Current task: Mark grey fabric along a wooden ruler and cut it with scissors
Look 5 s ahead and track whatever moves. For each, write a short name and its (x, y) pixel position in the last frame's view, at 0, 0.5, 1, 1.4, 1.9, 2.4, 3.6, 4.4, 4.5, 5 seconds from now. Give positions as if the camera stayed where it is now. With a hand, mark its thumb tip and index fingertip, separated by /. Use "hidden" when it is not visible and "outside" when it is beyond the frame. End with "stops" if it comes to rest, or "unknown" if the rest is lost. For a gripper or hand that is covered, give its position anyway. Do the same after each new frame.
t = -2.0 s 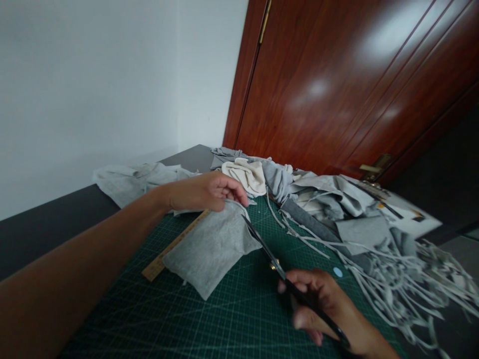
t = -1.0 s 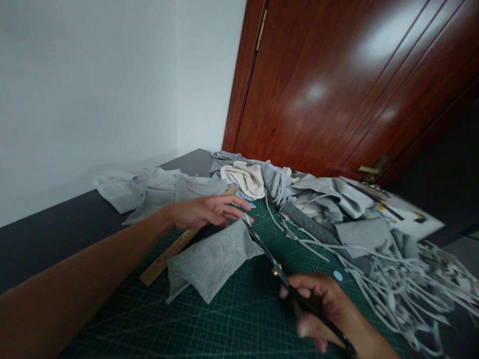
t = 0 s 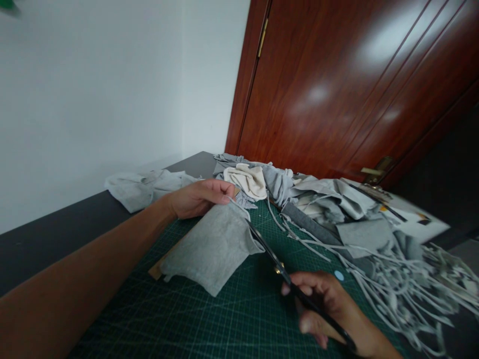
grey fabric piece: (213, 247) (214, 237) (214, 240) (216, 241) (216, 241) (215, 241) (209, 244) (206, 244) stops
left hand: (234, 204)/(222, 204) (244, 196)/(234, 196) (248, 194)/(238, 197) (255, 201)/(241, 206) (253, 202)/(240, 208) (253, 203)/(240, 209) (252, 207)/(239, 210) (250, 208)/(237, 209) (250, 209)/(237, 210) (246, 206)/(235, 211)
right hand: (301, 334)/(280, 299) (300, 342)/(278, 290) (318, 350)/(275, 290) (320, 348)/(275, 293) (319, 338)/(274, 293) (323, 345)/(273, 292) (300, 342)/(276, 298) (297, 342)/(272, 304) (296, 343)/(273, 304) (282, 345)/(271, 304)

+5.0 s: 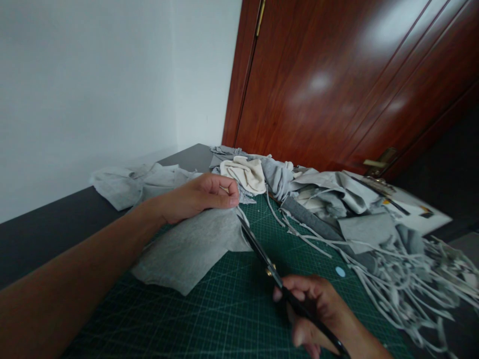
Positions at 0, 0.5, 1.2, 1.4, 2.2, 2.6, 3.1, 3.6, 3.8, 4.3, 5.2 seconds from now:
black tailor's scissors: (284, 288) (286, 284) (293, 278) (292, 277) (290, 280) (289, 279) (288, 278) stops
grey fabric piece: (195, 247) (199, 261) (221, 224) (220, 224) (220, 229) (219, 230) (218, 232) (216, 232) stops
left hand: (242, 204)/(230, 208) (221, 210)/(232, 202) (232, 178)/(232, 175) (240, 179)/(233, 176) (246, 187)/(232, 185) (249, 190)/(233, 189) (250, 191)/(236, 188) (252, 200)/(240, 184) (251, 204)/(242, 185) (251, 204)/(241, 183) (247, 204)/(239, 179)
right hand: (282, 352)/(270, 306) (292, 344)/(272, 301) (298, 328)/(278, 294) (299, 327)/(278, 290) (313, 356)/(276, 292) (306, 342)/(275, 290) (289, 305)/(275, 291) (297, 314)/(276, 291) (297, 308)/(275, 289) (289, 324)/(275, 289) (287, 327)/(275, 287)

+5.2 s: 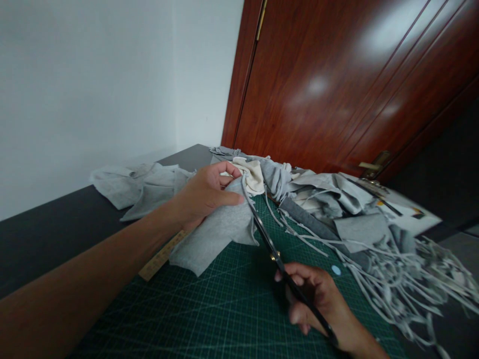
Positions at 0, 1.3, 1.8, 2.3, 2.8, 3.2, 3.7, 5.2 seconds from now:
left hand: (248, 203)/(240, 180) (250, 206)/(242, 182) (251, 209)/(242, 184) (251, 210)/(244, 185) (251, 208)/(243, 184) (253, 211)/(245, 187) (254, 211)/(245, 187) (256, 216)/(250, 192)
right hand: (285, 322)/(274, 285) (284, 322)/(274, 286) (285, 320)/(272, 284) (284, 323)/(272, 284) (275, 319)/(274, 288) (279, 318)/(272, 281) (276, 314)/(271, 285) (271, 315)/(270, 284)

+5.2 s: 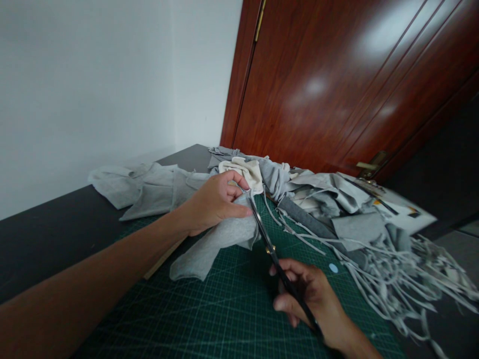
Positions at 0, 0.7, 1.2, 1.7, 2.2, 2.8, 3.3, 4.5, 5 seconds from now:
black tailor's scissors: (280, 269) (279, 268) (278, 268) (278, 267) (278, 267) (279, 268) (295, 238) (334, 235) (310, 240)
grey fabric piece: (217, 240) (220, 240) (219, 240) (220, 237) (221, 241) (221, 241) (227, 238) (278, 228) (283, 247)
left hand: (254, 215)/(248, 191) (253, 213)/(247, 188) (254, 213)/(246, 188) (251, 208)/(245, 186) (256, 213)/(250, 189) (256, 214)/(249, 189) (264, 209)/(256, 186) unknown
right hand: (269, 312)/(268, 281) (270, 314)/(266, 277) (276, 319)/(266, 277) (275, 316)/(266, 277) (272, 313)/(266, 275) (264, 310)/(266, 278) (277, 265)/(283, 247) (324, 243)/(314, 236) (316, 250)/(295, 251)

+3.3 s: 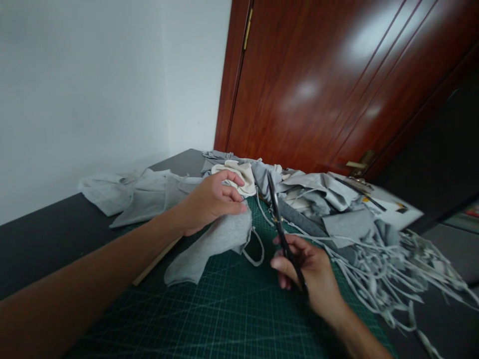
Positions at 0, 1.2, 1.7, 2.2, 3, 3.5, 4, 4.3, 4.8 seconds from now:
black tailor's scissors: (283, 237) (320, 233) (296, 239) (300, 238) (304, 238) (284, 257) (281, 264) (282, 262) (278, 268)
grey fabric piece: (215, 240) (267, 229) (271, 247) (278, 261) (274, 255) (225, 201) (227, 203) (231, 207) (230, 206)
thin grey fabric strip: (258, 257) hidden hidden hidden hidden (286, 234) stops
right hand: (264, 264)/(272, 247) (309, 241)/(302, 234) (300, 248)/(283, 251) (289, 270)/(286, 245) (289, 257)/(290, 239) (292, 295)/(272, 270) (285, 307)/(269, 275) (288, 303)/(271, 274) (284, 316)/(264, 278)

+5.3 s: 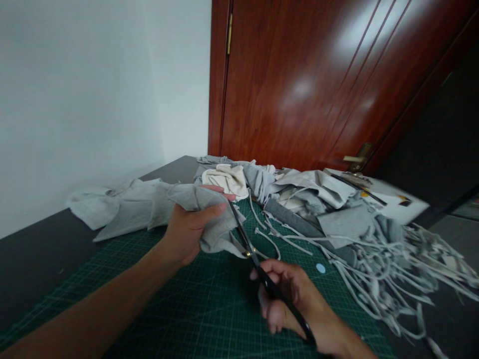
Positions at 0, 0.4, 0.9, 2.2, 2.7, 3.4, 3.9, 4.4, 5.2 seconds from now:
grey fabric piece: (213, 219) (215, 224) hidden (212, 226) (210, 225) (209, 226) (213, 228) (213, 228) (216, 231)
left hand: (235, 207)/(223, 192) (237, 223)/(227, 193) unknown
right hand: (258, 331)/(251, 285) (267, 327)/(255, 285) (268, 328)/(256, 285) (271, 319)/(256, 287) (259, 316)/(256, 287) (258, 317)/(253, 287) (267, 323)/(252, 287) (259, 326)/(252, 286) (254, 311)/(253, 287)

